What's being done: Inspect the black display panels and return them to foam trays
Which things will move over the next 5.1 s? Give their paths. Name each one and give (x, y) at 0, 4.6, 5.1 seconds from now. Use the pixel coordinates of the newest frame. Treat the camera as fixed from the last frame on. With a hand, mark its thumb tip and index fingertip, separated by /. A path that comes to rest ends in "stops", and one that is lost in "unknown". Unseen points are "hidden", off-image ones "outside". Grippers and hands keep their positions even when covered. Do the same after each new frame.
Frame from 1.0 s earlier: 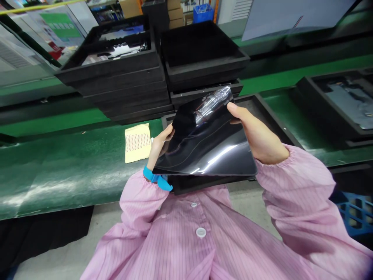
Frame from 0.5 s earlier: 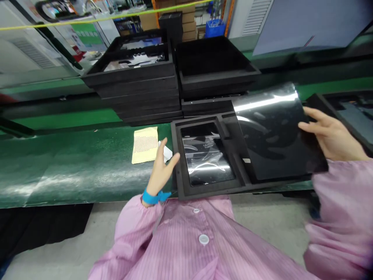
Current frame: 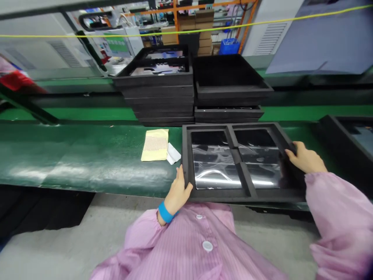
black two-slot foam tray: (242, 162) (108, 151) (108, 151)

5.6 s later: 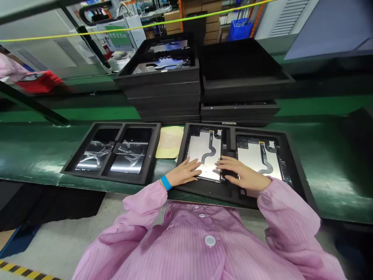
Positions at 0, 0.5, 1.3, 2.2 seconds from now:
left hand: (198, 180)/(201, 175) (194, 179)/(198, 167) (192, 177)/(195, 164) (190, 176)/(193, 163)
right hand: (225, 173)/(214, 167) (225, 180)/(208, 170) (224, 171)/(214, 166) (218, 177)/(208, 169)

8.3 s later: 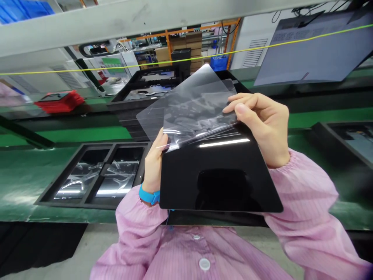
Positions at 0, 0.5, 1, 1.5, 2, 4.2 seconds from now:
silver-backed black display panel: (216, 167) (215, 172) (169, 152) (118, 159) (114, 171) (113, 169)
black display panel with clear film: hidden hidden (194, 187) (194, 187) (192, 169) (214, 166)
left hand: (172, 143)/(171, 129) (170, 131)/(171, 120) (136, 139)/(137, 130) (117, 174)/(125, 152) (134, 168)/(136, 158) (187, 182)/(171, 150)
right hand: (236, 106)/(239, 121) (239, 108)/(243, 120) (209, 127)/(203, 126) (189, 188)/(176, 187) (180, 185)/(182, 181) (245, 180)/(226, 173)

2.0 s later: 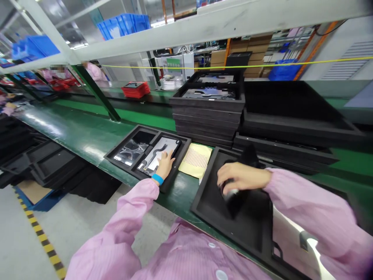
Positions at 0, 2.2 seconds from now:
silver-backed black display panel: (160, 155) (171, 155)
black display panel with clear film: (241, 183) (280, 192)
left hand: (174, 159)/(177, 150) (236, 194)/(220, 155)
right hand: (221, 193)/(221, 190) (337, 230)/(304, 209)

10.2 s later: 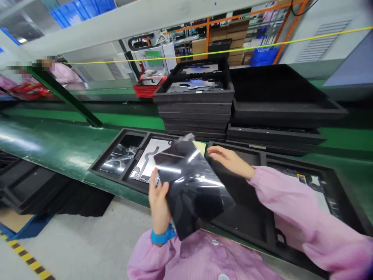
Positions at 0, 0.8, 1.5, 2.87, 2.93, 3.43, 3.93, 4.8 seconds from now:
black display panel with clear film: (192, 187) (191, 209) (236, 201) (249, 210) (249, 210) (253, 216) (217, 180) (318, 141)
yellow sheet of red stickers: (200, 148) (184, 159) (240, 212) (256, 238) (256, 239) (263, 243) (199, 185) (188, 167)
left hand: (168, 179)/(156, 168) (153, 174)/(167, 172) (211, 180)/(221, 187) (228, 198)/(238, 214) (228, 198)/(237, 213) (226, 196)/(238, 213) (176, 165)/(182, 164) (183, 151)/(181, 143)
right hand: (210, 153)/(205, 152) (201, 167)/(189, 162) (220, 177)/(218, 179) (235, 148)/(236, 158) (235, 148)/(237, 159) (238, 127)/(235, 126) (235, 170)/(216, 177) (358, 140)/(340, 130)

